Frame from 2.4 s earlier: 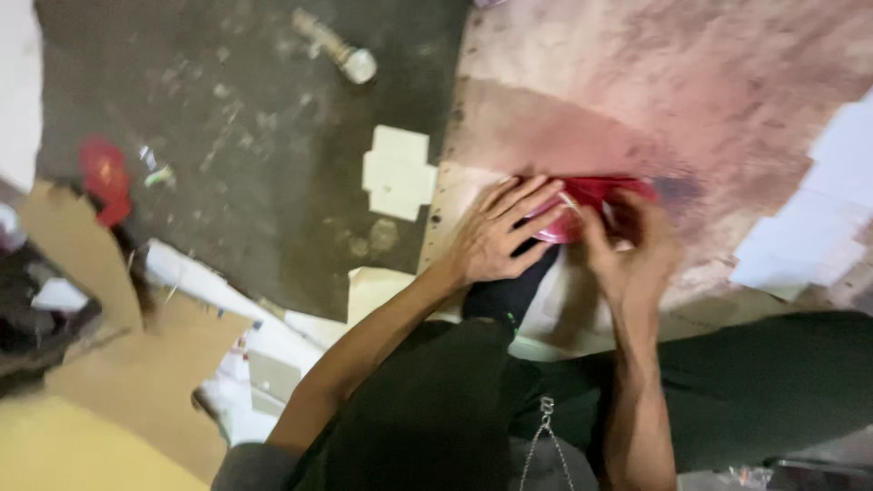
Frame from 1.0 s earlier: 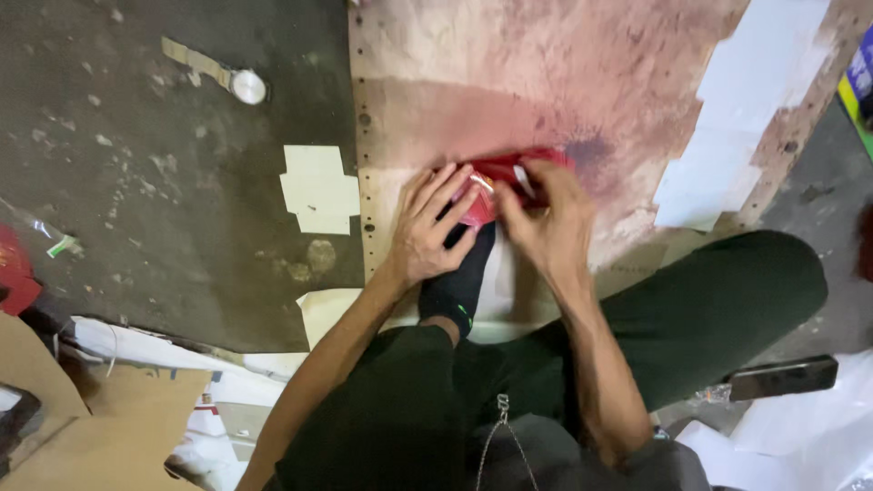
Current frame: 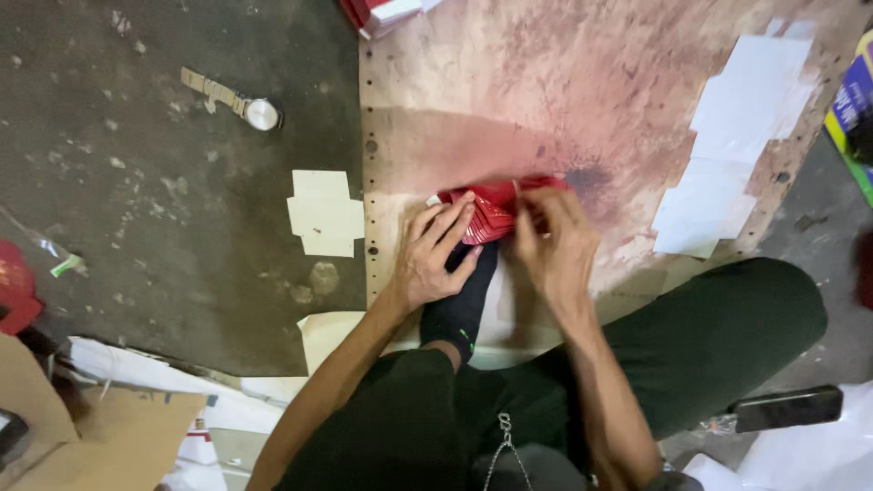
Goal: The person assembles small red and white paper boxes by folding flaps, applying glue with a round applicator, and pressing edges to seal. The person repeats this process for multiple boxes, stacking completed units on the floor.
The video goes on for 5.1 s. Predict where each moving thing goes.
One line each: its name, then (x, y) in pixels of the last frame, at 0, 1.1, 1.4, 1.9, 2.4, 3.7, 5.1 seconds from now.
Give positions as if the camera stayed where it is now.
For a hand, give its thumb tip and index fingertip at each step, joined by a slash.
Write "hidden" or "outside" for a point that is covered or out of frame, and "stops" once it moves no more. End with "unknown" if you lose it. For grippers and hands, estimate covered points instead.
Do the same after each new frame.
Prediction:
stack of red paper box blanks: (501, 206) (496, 198) (497, 208) (500, 180) (500, 178) (495, 197) (511, 202)
left hand: (474, 237)/(472, 191) (475, 241)/(469, 203) (476, 241)/(468, 197) (473, 241)/(462, 204) (479, 235)/(470, 193) (474, 236)/(462, 197) (492, 205)/(510, 157)
right hand: (510, 190)/(520, 171) (508, 197)/(522, 169) (503, 195)/(517, 168) (488, 196)/(513, 160) (496, 191)/(518, 159) (495, 191)/(506, 163) (524, 206)/(553, 177)

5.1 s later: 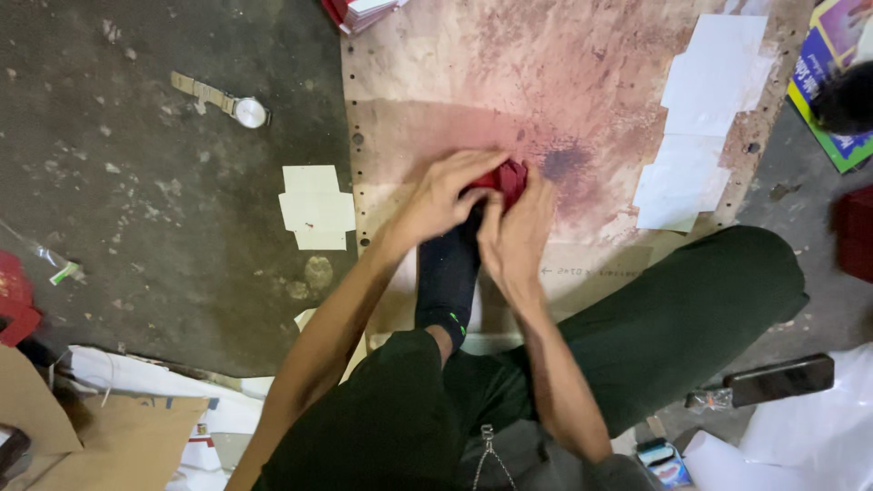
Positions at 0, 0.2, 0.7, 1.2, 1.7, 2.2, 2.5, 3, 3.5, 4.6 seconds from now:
stack of red paper box blanks: (502, 181) (528, 191) (489, 195) (512, 161) (491, 155) (493, 171) (482, 154) (525, 198) (502, 131) (503, 185)
left hand: (484, 186)/(498, 137) (508, 187)/(506, 173) (494, 219)/(502, 211) (485, 208)/(501, 146) (504, 202)/(464, 118) (476, 164)/(477, 142) (481, 163)/(484, 144) (520, 214)/(514, 190) (499, 145)/(479, 130) (493, 187)/(504, 179)
right hand: (514, 186)/(541, 156) (545, 195)/(609, 150) (541, 197)/(541, 175) (456, 259)/(508, 193) (573, 190)/(523, 127) (516, 178)/(546, 114) (500, 199)/(496, 140) (614, 176)/(554, 172) (520, 132)/(539, 95) (529, 171)/(558, 123)

